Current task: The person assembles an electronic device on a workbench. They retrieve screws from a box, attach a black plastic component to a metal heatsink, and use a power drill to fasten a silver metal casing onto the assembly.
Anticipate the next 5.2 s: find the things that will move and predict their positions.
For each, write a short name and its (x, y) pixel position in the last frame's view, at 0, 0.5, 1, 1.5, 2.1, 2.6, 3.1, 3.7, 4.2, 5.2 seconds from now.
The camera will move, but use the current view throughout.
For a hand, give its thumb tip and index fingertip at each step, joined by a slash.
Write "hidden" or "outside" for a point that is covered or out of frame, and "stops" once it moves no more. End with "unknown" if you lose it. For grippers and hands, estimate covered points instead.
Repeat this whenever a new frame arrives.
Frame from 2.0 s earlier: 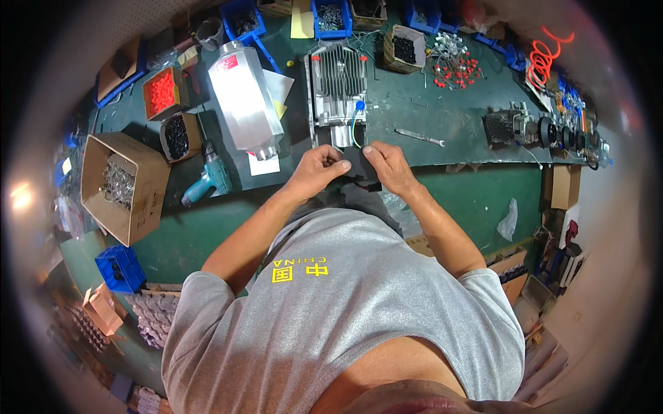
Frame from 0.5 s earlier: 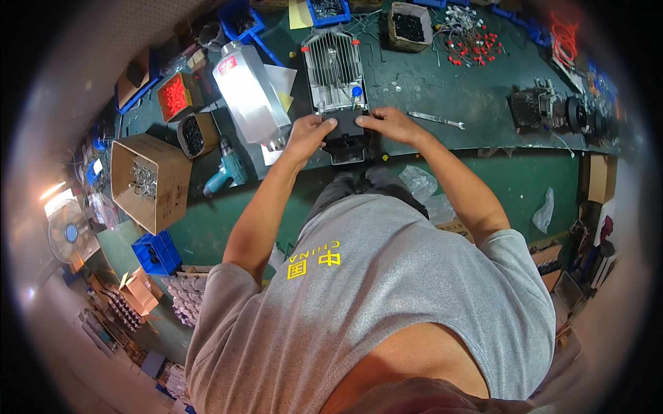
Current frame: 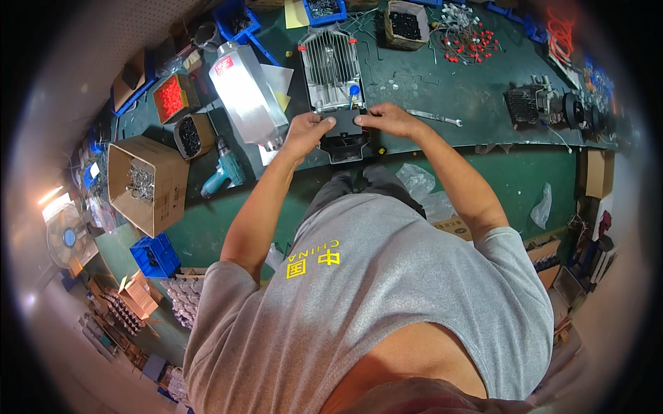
right hand: (358, 121)/(374, 129) (356, 122)/(363, 121) (355, 122)/(366, 121) (354, 124)/(366, 120) (373, 123)/(377, 130) (376, 119)/(381, 126) (363, 117)/(365, 124) (366, 121)/(373, 124) stops

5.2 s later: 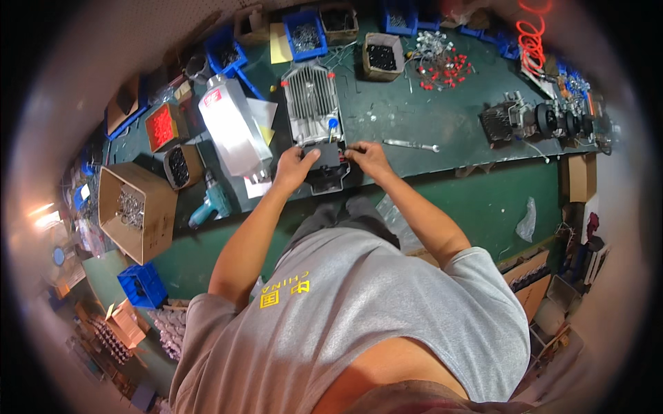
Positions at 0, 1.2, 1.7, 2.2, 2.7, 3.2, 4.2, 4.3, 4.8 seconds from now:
teal cordless drill: (213, 199) (213, 199) (213, 199) (213, 199) (217, 197) (218, 222) (282, 143) (293, 131) (295, 135)
left hand: (317, 153)/(304, 164) (303, 171)/(291, 170) (269, 243)/(262, 242) (218, 222)/(208, 205) (216, 213)/(210, 195) (232, 227)/(226, 221) (273, 176)/(272, 152) (287, 165)/(286, 143) (282, 167)/(285, 147)
right hand: (347, 153)/(348, 149) (380, 63)/(376, 59) (382, 59)/(383, 57) (388, 91)/(391, 94) (371, 161)/(377, 156) (321, 149)/(348, 126) (314, 153)/(343, 126) stops

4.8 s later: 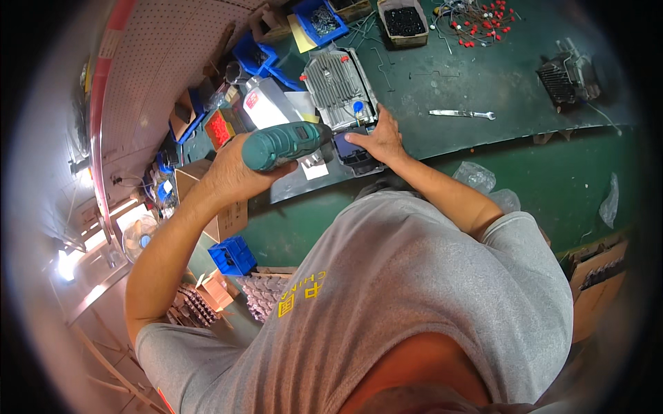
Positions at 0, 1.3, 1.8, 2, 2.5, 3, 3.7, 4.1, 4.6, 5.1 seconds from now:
teal cordless drill: (283, 145) (256, 207) (288, 180) (283, 167) stops
silver metal casing with red label: (273, 112) (273, 112) (273, 112) (273, 112) (273, 112) (273, 112) (273, 112) (273, 112) (273, 112) (294, 115)
left hand: (288, 169)/(292, 149) (281, 208)/(261, 194) (291, 190)/(283, 177) (288, 178)/(278, 164) (234, 124)/(234, 125) (222, 123)/(224, 124) (290, 128)/(290, 123) (327, 124)/(326, 116) (245, 128)/(245, 126) (244, 90)/(242, 84)
right hand: (350, 138)/(382, 105) (356, 131)/(383, 103) (374, 125)/(402, 100) (399, 119)/(419, 101) (429, 141)/(445, 124) (404, 141)/(415, 129) (303, 122)/(300, 123) (331, 102)/(324, 108) (303, 140)/(309, 130) (324, 158)/(327, 160)

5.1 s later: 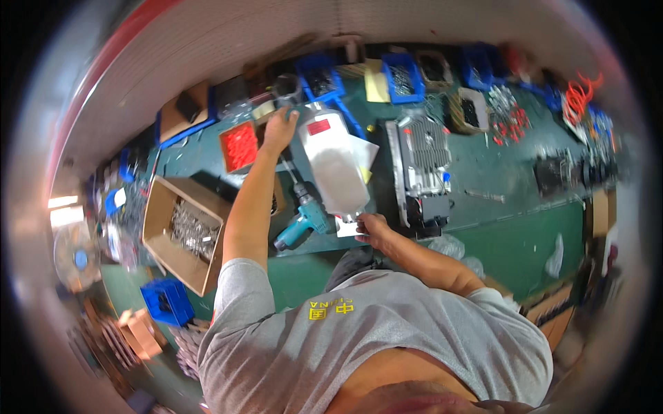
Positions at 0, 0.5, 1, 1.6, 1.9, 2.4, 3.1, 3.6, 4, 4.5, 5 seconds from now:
teal cordless drill: (307, 217) (307, 217) (307, 217) (307, 217) (307, 217) (307, 217) (307, 217) (307, 217) (307, 217) (310, 215) (313, 241)
silver metal casing with red label: (334, 162) (321, 168) (394, 164) (416, 166) (410, 169) (408, 168) (403, 168) (418, 168) (426, 172) (424, 165) (424, 165)
left hand: (295, 113)/(288, 106) (296, 105)/(294, 101) (376, 75)/(374, 75) (418, 93)/(411, 90) (409, 95)/(404, 91) (409, 95)/(403, 93) (414, 100)/(409, 106) (416, 98)/(413, 95) (326, 207)/(324, 185) (307, 235)/(296, 207) (322, 250)/(300, 233)
right hand: (356, 216)/(356, 219) (344, 222)/(342, 222) (420, 245)/(414, 246) (428, 236)/(424, 237) (419, 239)/(423, 240) (422, 238)/(420, 240) (416, 234)/(411, 242) (424, 234)/(420, 241) (428, 244)/(424, 248) (474, 207)/(472, 207) (468, 124)/(468, 120)

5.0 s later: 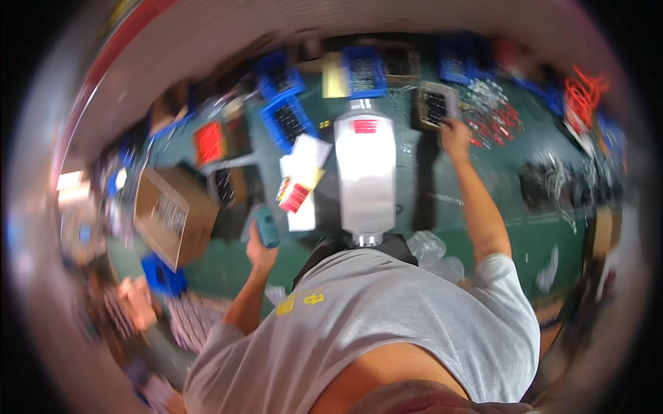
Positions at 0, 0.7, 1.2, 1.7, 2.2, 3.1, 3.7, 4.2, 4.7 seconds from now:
teal cordless drill: (266, 227) (276, 247) (259, 271) (245, 264) (229, 244) (298, 201) (317, 192) (311, 183) (314, 132)
left hand: (274, 236)/(255, 219) (283, 256)/(281, 255) (268, 279)/(265, 276) (254, 270)/(253, 268) (242, 252)/(241, 249) (315, 224)/(316, 208) (334, 217)/(336, 204) (327, 206)/(328, 194) (324, 159)/(329, 147)
right hand: (443, 124)/(445, 119) (267, 163)/(264, 159) (238, 190)/(235, 190) (225, 178)/(224, 175) (263, 162)/(259, 155) (414, 148)/(405, 142) (423, 144)/(417, 141) (419, 141)/(413, 142) (412, 116)/(407, 118)

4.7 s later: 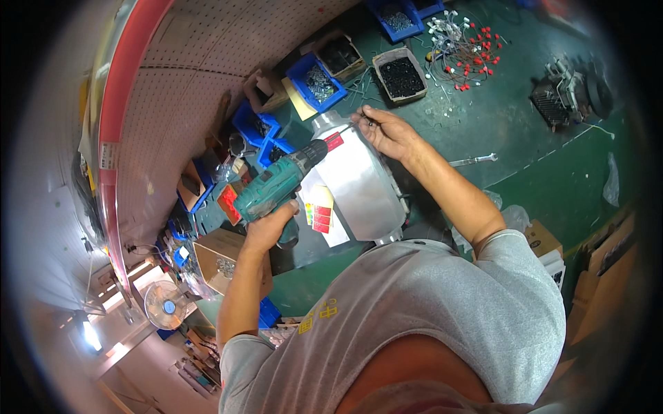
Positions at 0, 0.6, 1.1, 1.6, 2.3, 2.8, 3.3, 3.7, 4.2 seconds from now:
teal cordless drill: (276, 185) (280, 185) (272, 178) (282, 118) (298, 109) (298, 109) (270, 129) (270, 256) (293, 286)
left hand: (293, 204)/(294, 190) (298, 203)/(299, 189) (287, 197)/(285, 183) (283, 146)/(289, 125) (290, 138)/(302, 121) (296, 136)/(306, 118) (293, 159)/(287, 141) (288, 272)/(286, 259) (305, 300)/(307, 290)
right hand: (366, 108)/(362, 112) (372, 107)/(368, 111) (365, 113)/(362, 117) (362, 121)/(354, 118) (300, 151)/(307, 151) (301, 153)/(308, 153) (295, 144)/(303, 141) (392, 213)/(388, 203) (380, 254)/(377, 253)

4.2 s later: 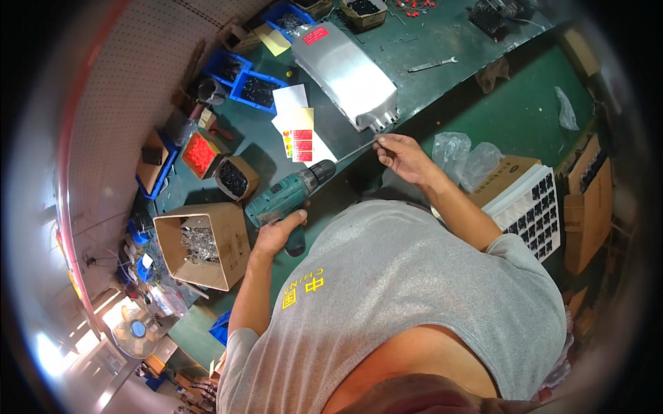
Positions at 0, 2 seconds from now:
teal cordless drill: (285, 198) (326, 121)
left hand: (304, 213)/(304, 202) (328, 142)/(327, 124)
right hand: (382, 137)/(378, 139) (377, 122)/(375, 132)

